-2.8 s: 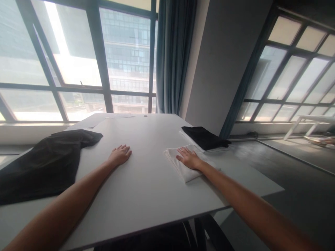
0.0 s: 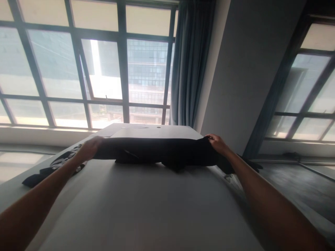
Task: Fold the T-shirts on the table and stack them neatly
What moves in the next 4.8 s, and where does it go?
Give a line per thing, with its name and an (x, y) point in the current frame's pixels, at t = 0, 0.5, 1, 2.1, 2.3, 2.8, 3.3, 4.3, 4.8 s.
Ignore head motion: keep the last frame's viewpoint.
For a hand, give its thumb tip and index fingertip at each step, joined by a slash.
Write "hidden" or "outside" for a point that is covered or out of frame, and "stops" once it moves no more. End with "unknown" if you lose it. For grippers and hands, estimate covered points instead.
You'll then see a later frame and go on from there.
black Nike T-shirt: (154, 151) (147, 178) (150, 181) (148, 173) (151, 163) (151, 161) (148, 167) (151, 168) (152, 173)
left hand: (101, 142)/(106, 142) (107, 132)/(102, 133) unknown
right hand: (208, 139)/(203, 138) (199, 140)/(200, 141) (182, 170)/(184, 160) (169, 160)/(173, 152) (171, 150)/(177, 147) (190, 158)/(188, 157) unknown

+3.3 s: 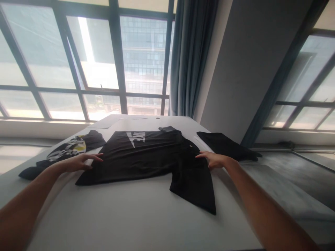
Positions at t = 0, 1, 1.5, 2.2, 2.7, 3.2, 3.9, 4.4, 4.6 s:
black Nike T-shirt: (148, 158) (151, 158) (153, 163) (154, 165) (151, 162) (148, 167) (147, 160) (151, 164) (151, 164)

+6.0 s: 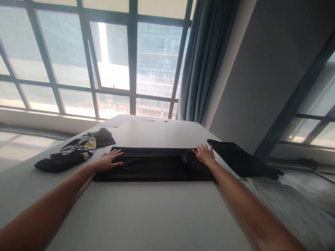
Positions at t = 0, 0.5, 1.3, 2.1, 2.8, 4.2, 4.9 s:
black Nike T-shirt: (157, 165) (151, 160) (153, 150) (168, 153) (172, 155) (175, 206) (170, 194)
left hand: (123, 164)/(123, 153) (121, 165)/(118, 151) (130, 161)/(131, 159) (154, 166)/(156, 167) (165, 181)/(166, 174) (163, 185)/(161, 179) (154, 148)/(154, 145)
right hand: (193, 149)/(197, 147) (176, 152)/(179, 147) (165, 138)/(168, 139) (180, 177)/(177, 175) (194, 171)/(188, 170) (185, 175)/(185, 174) (172, 154)/(174, 148)

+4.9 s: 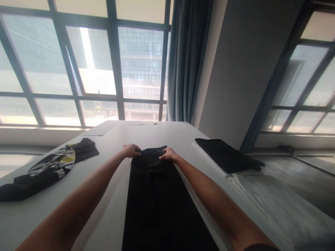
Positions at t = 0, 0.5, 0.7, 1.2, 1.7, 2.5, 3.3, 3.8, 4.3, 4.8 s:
black Nike T-shirt: (160, 202) (154, 196) (154, 198) (154, 196) (156, 195) (159, 198) (156, 198) (154, 194) (151, 194) (149, 194)
left hand: (140, 154)/(140, 151) (131, 150)/(133, 149) (129, 154)/(129, 153) (142, 146)/(138, 147) (146, 143)/(144, 142) (135, 148)/(133, 152) (149, 163)/(143, 155) (147, 160)/(144, 153) (145, 181)/(143, 178) (143, 180)/(139, 182)
right hand: (159, 159)/(162, 152) (161, 153)/(159, 151) (161, 156)/(159, 153) (154, 154)/(156, 156) (156, 153)/(156, 146) (161, 156)/(158, 154) (151, 172)/(154, 162) (153, 160)/(156, 154) (148, 164)/(146, 162) (147, 166)/(143, 164)

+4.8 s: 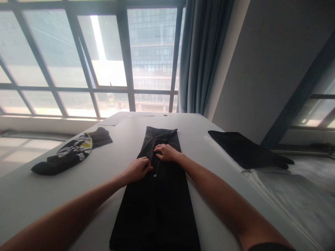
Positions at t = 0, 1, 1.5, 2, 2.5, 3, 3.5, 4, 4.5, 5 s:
black Nike T-shirt: (158, 181) (159, 178) (158, 178) (159, 176) (158, 171) (158, 159) (160, 155) (161, 156) (161, 158) (163, 158)
left hand: (152, 168)/(149, 170) (147, 192)/(155, 169) (145, 190)/(153, 172) (145, 186)/(151, 166) (144, 184)/(149, 166) (141, 168)/(146, 162) (149, 184)/(152, 170) (146, 177)/(150, 177) (151, 185)/(155, 185) (152, 185)/(156, 186)
right hand: (156, 156)/(153, 153) (165, 144)/(162, 142) (166, 135)/(167, 135) (153, 137)/(157, 136) (150, 141)/(155, 138) (163, 148)/(164, 145) (175, 180)/(173, 172) (184, 177)/(179, 175) (180, 188)/(175, 182) (189, 183)/(181, 183)

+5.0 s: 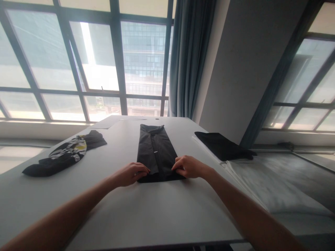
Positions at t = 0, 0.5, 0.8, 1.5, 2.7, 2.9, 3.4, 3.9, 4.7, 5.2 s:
black Nike T-shirt: (157, 153) (158, 154) (158, 160) (157, 159) (159, 158) (159, 158) (156, 159) (157, 164) (155, 162) (154, 160)
left hand: (148, 174)/(152, 175) (139, 171)/(141, 169) (138, 171)/(140, 173) (137, 166)/(136, 152) (142, 175)/(145, 160) (136, 184)/(144, 167) (134, 184)/(144, 163) (141, 171)/(147, 165) (140, 159)/(136, 153) (153, 172)/(155, 162)
right hand: (178, 171)/(172, 172) (183, 166)/(174, 163) (182, 169)/(178, 170) (172, 162)/(174, 154) (172, 170)/(168, 160) (188, 174)/(175, 163) (184, 164)/(177, 165) (185, 171)/(175, 167) (174, 154)/(175, 148) (161, 164)/(159, 155)

